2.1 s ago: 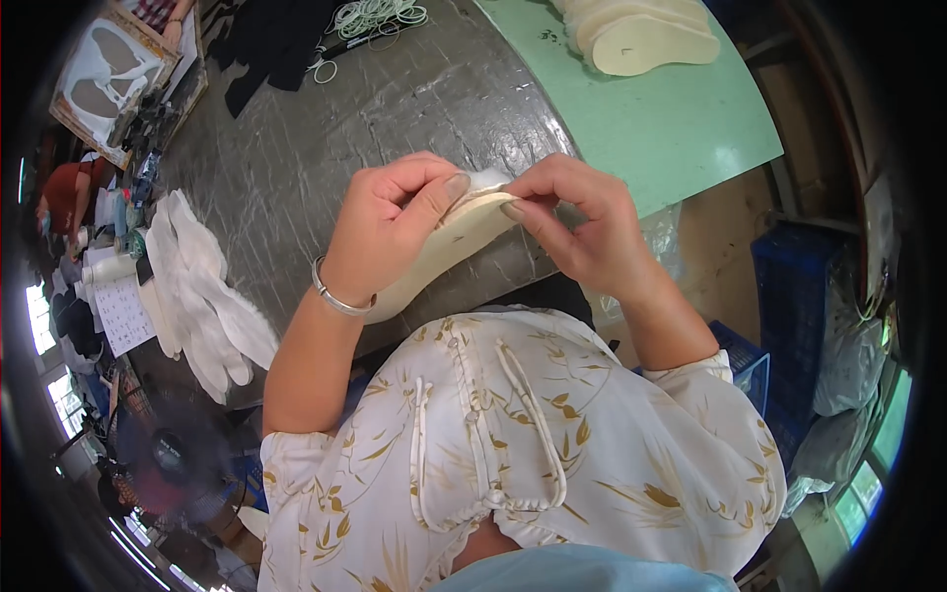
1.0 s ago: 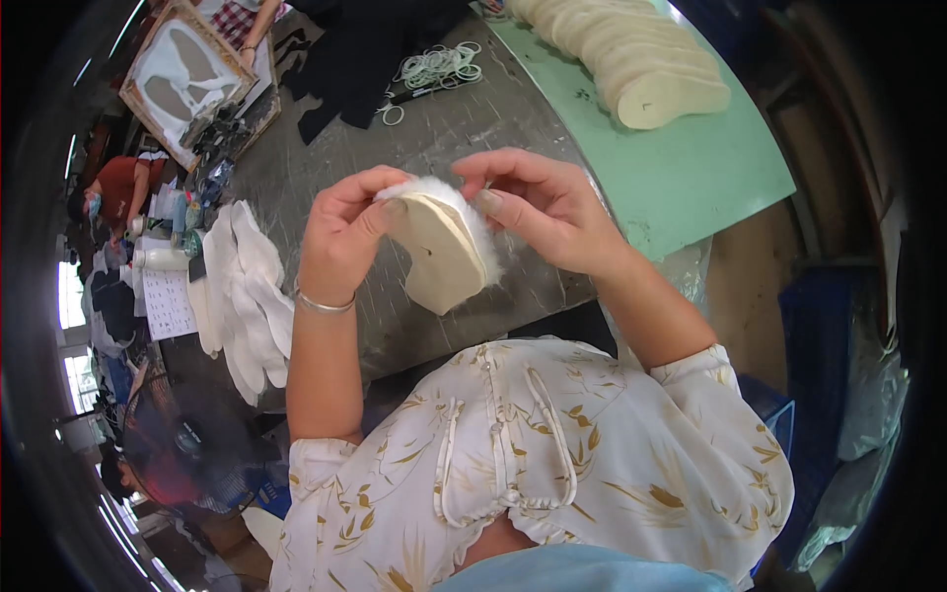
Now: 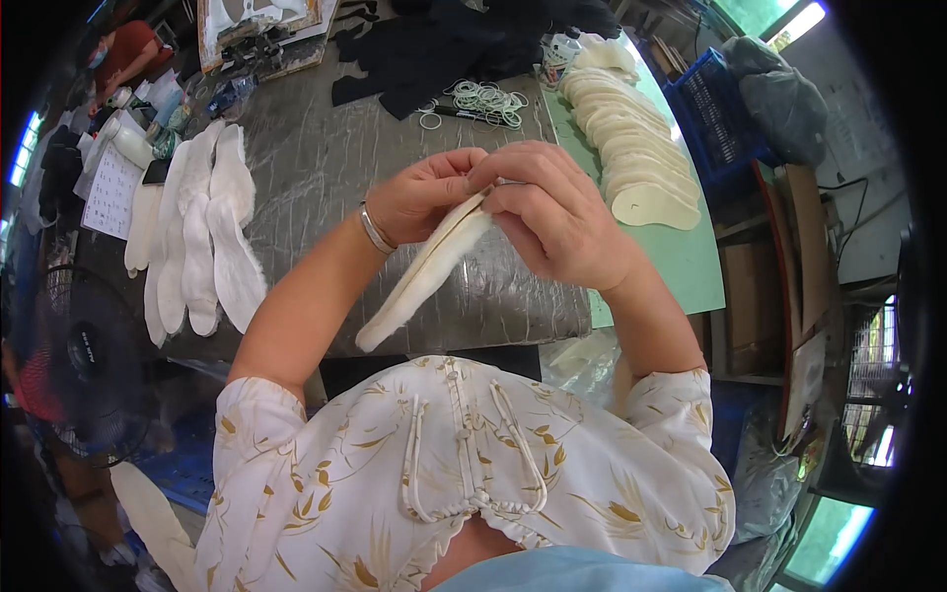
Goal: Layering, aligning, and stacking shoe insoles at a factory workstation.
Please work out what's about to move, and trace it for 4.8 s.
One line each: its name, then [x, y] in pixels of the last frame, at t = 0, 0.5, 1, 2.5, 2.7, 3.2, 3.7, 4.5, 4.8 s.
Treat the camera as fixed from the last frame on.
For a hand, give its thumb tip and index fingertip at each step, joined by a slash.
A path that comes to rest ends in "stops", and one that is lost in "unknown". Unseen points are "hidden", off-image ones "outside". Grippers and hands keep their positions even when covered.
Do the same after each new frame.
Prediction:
cream foam insole with white fur layer: [429, 266] [441, 253] [466, 251] [422, 284] [410, 287] [412, 293] [383, 272] [383, 239] [393, 259]
left hand: [476, 176]/[495, 176] [451, 217]/[478, 189] [448, 220]/[457, 208] [438, 288]/[436, 271] [413, 303]/[400, 261] [349, 310]/[350, 295] [355, 303]/[347, 271] [353, 235]/[360, 217] [387, 279]/[379, 252]
right hand: [494, 212]/[499, 202] [513, 209]/[517, 201] [506, 235]/[503, 207] [480, 285]/[475, 255] [472, 275]/[466, 264] [459, 285]/[454, 258] [432, 257]/[426, 252] [416, 224]/[407, 214] [489, 211]/[464, 202]

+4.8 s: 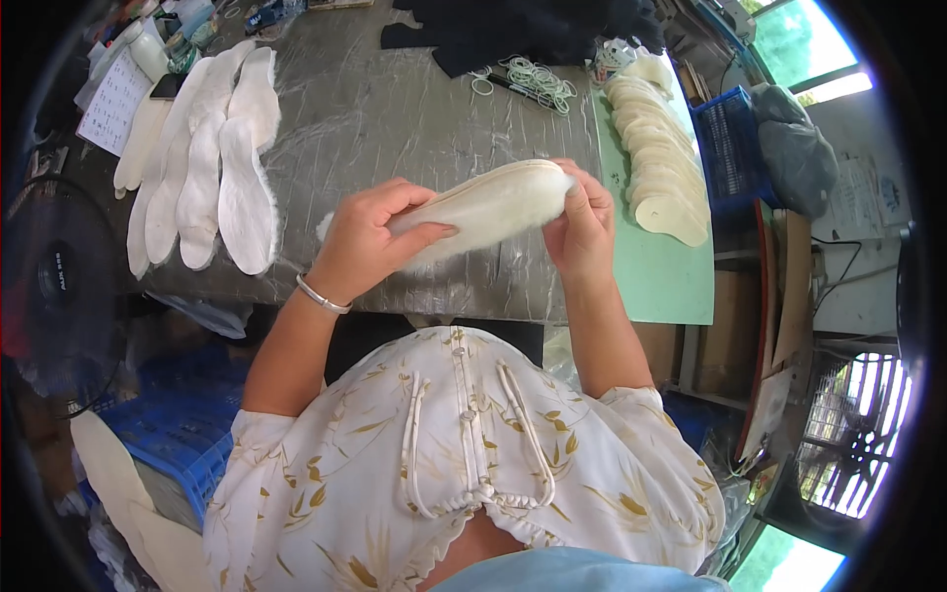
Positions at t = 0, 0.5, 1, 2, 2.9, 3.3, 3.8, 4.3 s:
cream foam insole with white fur layer: [459, 212] [425, 227] [404, 244] [397, 249] [407, 251] [417, 257] [408, 257] [408, 256]
left hand: [445, 232]/[440, 202] [434, 237]/[428, 221] [420, 261]/[416, 228] [433, 252]/[439, 238] [344, 254]/[350, 232] [347, 259]/[356, 244] [357, 265]/[367, 250] [344, 268]/[344, 246]
right hand: [569, 187]/[546, 172] [520, 205]/[520, 178] [470, 242]/[465, 230] [458, 248]/[461, 237] [491, 245]/[485, 235] [427, 256]/[426, 244] [401, 258]/[401, 250] [398, 256]/[398, 247]

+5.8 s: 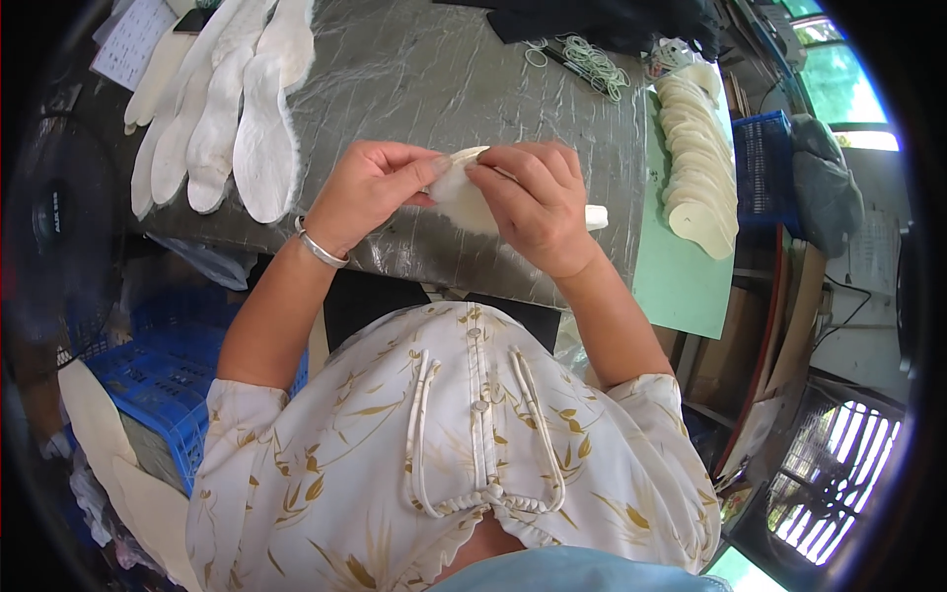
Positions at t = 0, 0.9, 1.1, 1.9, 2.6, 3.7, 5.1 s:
cream foam insole with white fur layer: [485, 197] [544, 137] [524, 112] [508, 122] [530, 119] [526, 177] [567, 189]
left hand: [435, 162]/[450, 164] [539, 61]/[526, 72] [522, 30]/[507, 40] [533, 36]/[514, 60] [538, 39]/[526, 62] [512, 184]/[510, 139] [536, 188]/[567, 116]
right hand: [491, 196]/[476, 172] [592, 115]/[588, 88] [578, 118]/[580, 90] [561, 158]/[554, 123] [617, 163]/[623, 122] [578, 188]/[596, 188] [607, 191]/[627, 171]

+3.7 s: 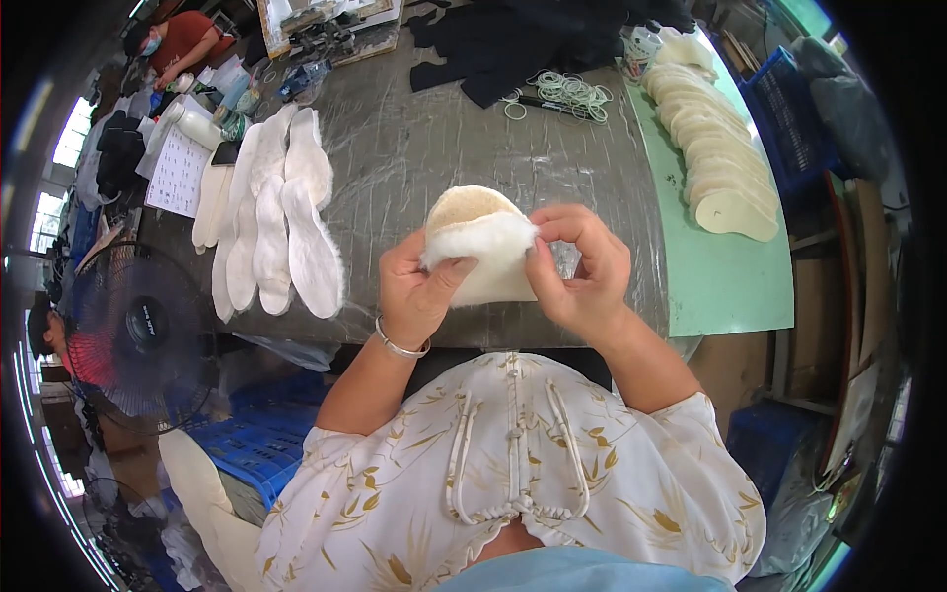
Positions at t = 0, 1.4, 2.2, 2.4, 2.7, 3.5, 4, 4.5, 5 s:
cream foam insole with white fur layer: [481, 252] [499, 257] [505, 283] [483, 267] [477, 259] [478, 265] [491, 263] [507, 247] [516, 249]
left hand: [470, 262]/[465, 221] [489, 259]/[479, 195] [456, 242]/[455, 215] [434, 246]/[419, 216] [426, 247]/[427, 216] [436, 243]/[437, 226] [461, 261]/[457, 213] [482, 239]/[484, 211] [494, 256]/[492, 229]
right hand: [532, 244]/[543, 240] [536, 245]/[532, 227] [505, 242]/[530, 197] [504, 276]/[517, 215] [510, 275]/[507, 240] [470, 284]/[490, 245] [506, 264]/[506, 241] [521, 253]/[530, 216] [583, 207]/[570, 186]

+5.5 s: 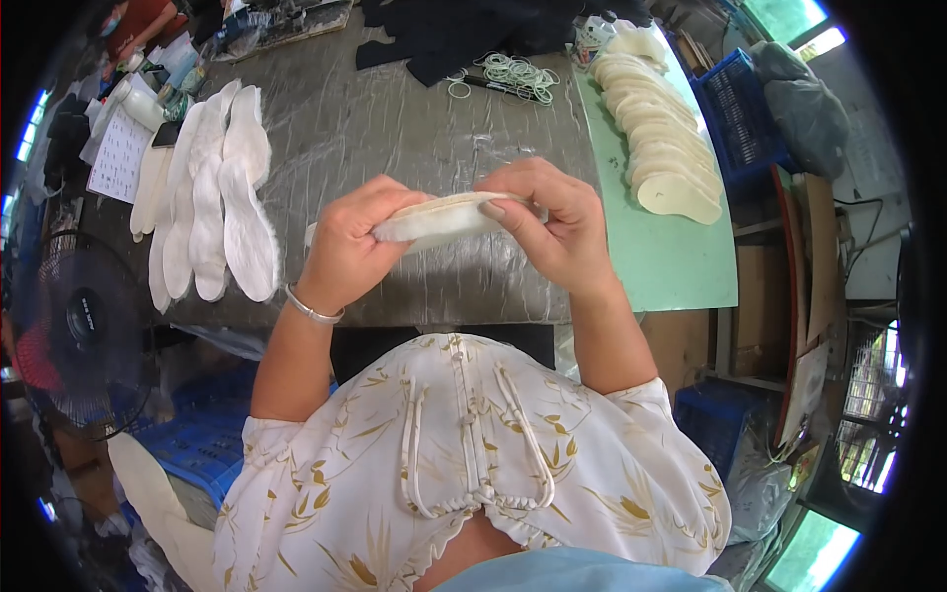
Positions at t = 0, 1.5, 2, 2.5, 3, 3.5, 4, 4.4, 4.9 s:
cream foam insole with white fur layer: [441, 221] [353, 172] [382, 172] [350, 186] [348, 172] [395, 181] [519, 218] [636, 253] [698, 226]
left hand: [411, 229]/[424, 203] [327, 151]/[347, 142] [321, 147]/[350, 137] [284, 140]/[309, 144] [268, 156]/[319, 144] [321, 167]/[364, 136] [404, 128]/[421, 132] [549, 201]/[555, 210] [533, 237]/[535, 239]
right hand: [484, 218]/[483, 198] [438, 234]/[414, 168] [437, 223]/[417, 187] [441, 251]/[430, 220] [445, 240]/[439, 206] [419, 170]/[415, 154] [507, 224]/[511, 192] [584, 284]/[607, 238] [682, 222]/[673, 211]

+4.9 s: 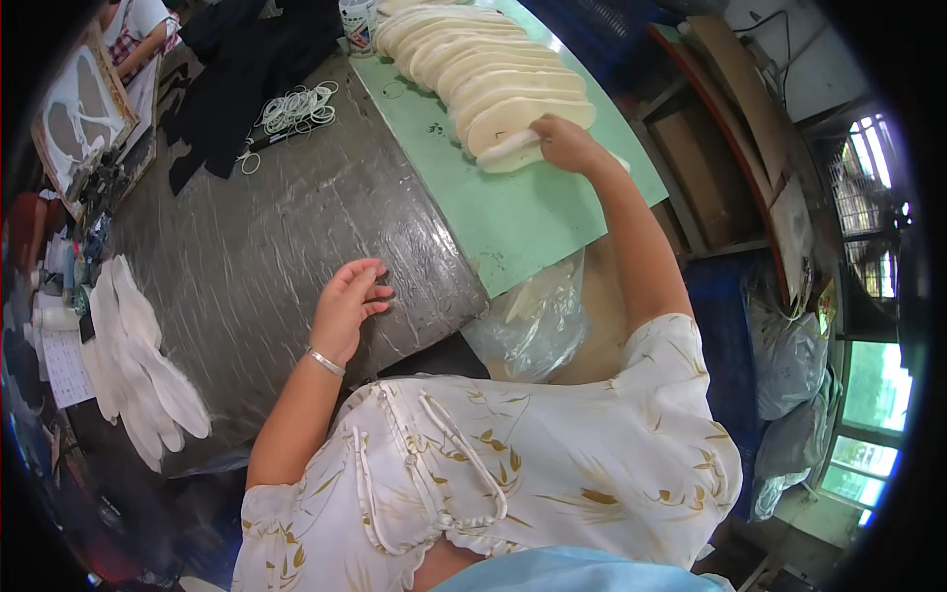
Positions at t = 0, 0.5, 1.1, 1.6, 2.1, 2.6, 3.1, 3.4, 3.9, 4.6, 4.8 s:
cream foam insole with white fur layer: [545, 148] [516, 135] stops
white fur insole liner: [175, 394] [175, 394] [171, 388] [211, 341] [222, 332] [232, 337] [265, 346] [290, 329] stops
white fur insole liner: [136, 303] [136, 303] [136, 303] [144, 320] [150, 320] [153, 310] [164, 307] [161, 313] [168, 320] [163, 347] [160, 354]
left hand: [368, 270]/[377, 265] [304, 326]/[310, 316] [183, 413]/[174, 418] [244, 357]/[245, 354] [265, 343]/[267, 339] [176, 312]/[174, 310] [184, 296]/[185, 298] [188, 309]/[189, 303] [200, 335]/[193, 324] [197, 393]/[187, 382] [174, 433]/[154, 415]
right hand: [548, 143]/[531, 136] [519, 145]/[543, 116] [542, 148]/[559, 130] [331, 285]/[332, 281] [297, 301]/[304, 312] [302, 325]/[310, 326] [358, 331]/[363, 328] [388, 262]/[396, 265] [395, 254]/[402, 257] [396, 247]/[404, 252] [393, 243]/[400, 251]

